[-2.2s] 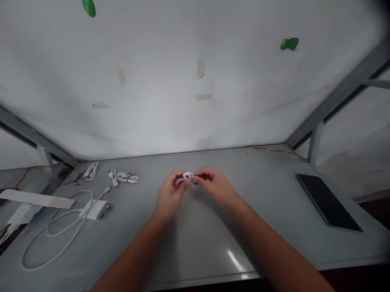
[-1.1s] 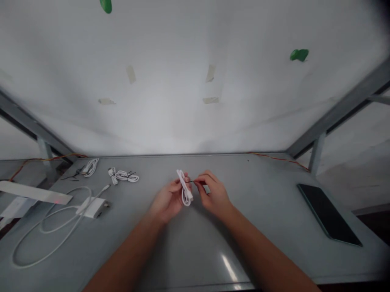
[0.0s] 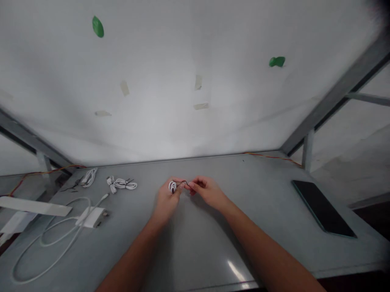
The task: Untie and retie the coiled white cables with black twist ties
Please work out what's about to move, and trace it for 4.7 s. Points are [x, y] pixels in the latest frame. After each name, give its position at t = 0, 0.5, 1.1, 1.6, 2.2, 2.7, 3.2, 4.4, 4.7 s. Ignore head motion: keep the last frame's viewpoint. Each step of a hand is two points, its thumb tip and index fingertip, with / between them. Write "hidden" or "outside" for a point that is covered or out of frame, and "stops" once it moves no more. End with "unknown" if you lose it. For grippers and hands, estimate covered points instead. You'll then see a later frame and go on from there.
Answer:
coiled white cable: [172, 187] [176, 188] [172, 188] [164, 189] [186, 192] [233, 160] stops
coiled white cable: [116, 183] [116, 183] [116, 183] [116, 183] [116, 183] [146, 182] [175, 180] [185, 176] [187, 179]
black twist tie: [185, 183] [185, 184] [197, 178] [222, 180] [251, 183] [256, 192] [261, 201] [265, 205] [265, 205]
left hand: [186, 184]/[183, 183] [185, 185]/[184, 187] [181, 188]/[177, 192] [167, 176]/[166, 175] [193, 192]/[190, 184] unknown
right hand: [188, 184]/[189, 189] [187, 183]/[187, 193] [203, 176]/[206, 182] unknown

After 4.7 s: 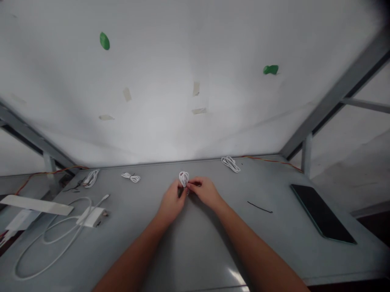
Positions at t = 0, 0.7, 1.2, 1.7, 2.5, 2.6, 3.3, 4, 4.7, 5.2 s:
coiled white cable: [184, 180] [189, 188] [180, 184] [166, 179] [220, 168] stops
coiled white cable: [131, 178] [131, 178] [131, 178] [131, 178] [131, 177] [147, 173] [192, 183] [189, 188] [194, 189] [195, 189]
black twist tie: [186, 185] [189, 179] [186, 185] [225, 193] [259, 210] stops
left hand: [187, 188]/[186, 189] [187, 188]/[182, 177] [183, 181]/[183, 186] [172, 176]/[173, 178] [144, 178]/[140, 175] [152, 179]/[152, 175] [192, 189]/[192, 184] [187, 182]/[185, 184] [189, 183]/[190, 187] [187, 183]/[188, 186]
right hand: [186, 185]/[185, 187] [190, 181]/[190, 184] [189, 185]/[188, 190] [241, 195]/[238, 197] [219, 174]/[218, 169] [211, 176]/[209, 173] [190, 182]/[191, 184] [191, 188]/[188, 192] [194, 187]/[191, 190] [190, 185]/[188, 189]

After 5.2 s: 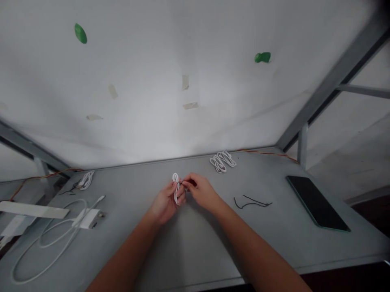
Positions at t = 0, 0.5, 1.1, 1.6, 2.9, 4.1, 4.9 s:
coiled white cable: [176, 189] [155, 184] [174, 184] [175, 188] [168, 177] [172, 184] [176, 187]
black twist tie: [181, 183] [204, 174] [248, 185] stops
left hand: [181, 181]/[182, 183] [159, 173]/[161, 179] [176, 178]/[181, 182] [176, 180]/[181, 188] [113, 177]/[112, 179] [177, 186]/[180, 184] [140, 182]/[140, 188]
right hand: [185, 183]/[183, 186] [215, 172]/[214, 176] [203, 188]/[194, 185] [177, 188]/[180, 190] [236, 156]/[233, 159] [186, 186]/[186, 183] [212, 181]/[214, 179]

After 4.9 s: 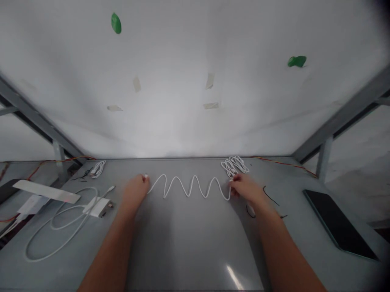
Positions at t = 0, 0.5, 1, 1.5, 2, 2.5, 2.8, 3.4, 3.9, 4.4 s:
coiled white cable: [190, 187] [195, 189] [197, 188] [190, 185] [190, 185] [190, 186] [191, 186] [182, 176] [186, 180] [187, 184]
black twist tie: [268, 210] [268, 210] [268, 210] [268, 210] [261, 207] [266, 206] [274, 206] [192, 176] [178, 178] [187, 186]
left hand: [149, 177]/[148, 183] [192, 183]/[194, 188] [193, 181]/[196, 188] [186, 179]/[185, 191] [186, 180]/[184, 190] [185, 180]/[184, 191] [186, 179]/[184, 190] [181, 172]/[182, 183] [183, 176]/[184, 186] [184, 184]/[190, 188]
right hand: [223, 185]/[225, 183] [197, 193]/[194, 185] [200, 176]/[200, 183] [272, 208]/[265, 204] [269, 208]/[264, 210] [259, 209]/[258, 209] [260, 196]/[255, 193] [191, 175]/[195, 178] [188, 186]/[183, 192] [193, 184]/[189, 188]

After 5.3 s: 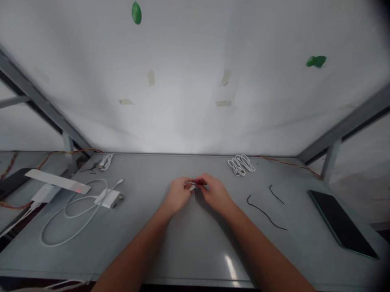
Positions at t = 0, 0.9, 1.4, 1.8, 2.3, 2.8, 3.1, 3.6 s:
coiled white cable: [191, 186] [193, 186] [195, 182] [196, 177] stops
black twist tie: [194, 183] hidden hidden [199, 180] [199, 178] stops
left hand: [190, 185]/[197, 185] [193, 188]/[199, 188] [199, 183]/[203, 185] [200, 180]/[201, 177] [192, 181]/[199, 180] [184, 177]/[182, 168] stops
right hand: [200, 186]/[193, 183] [201, 185]/[194, 187] [202, 181]/[198, 183] [202, 181]/[200, 183] [204, 175]/[200, 175] [207, 177]/[206, 167] stops

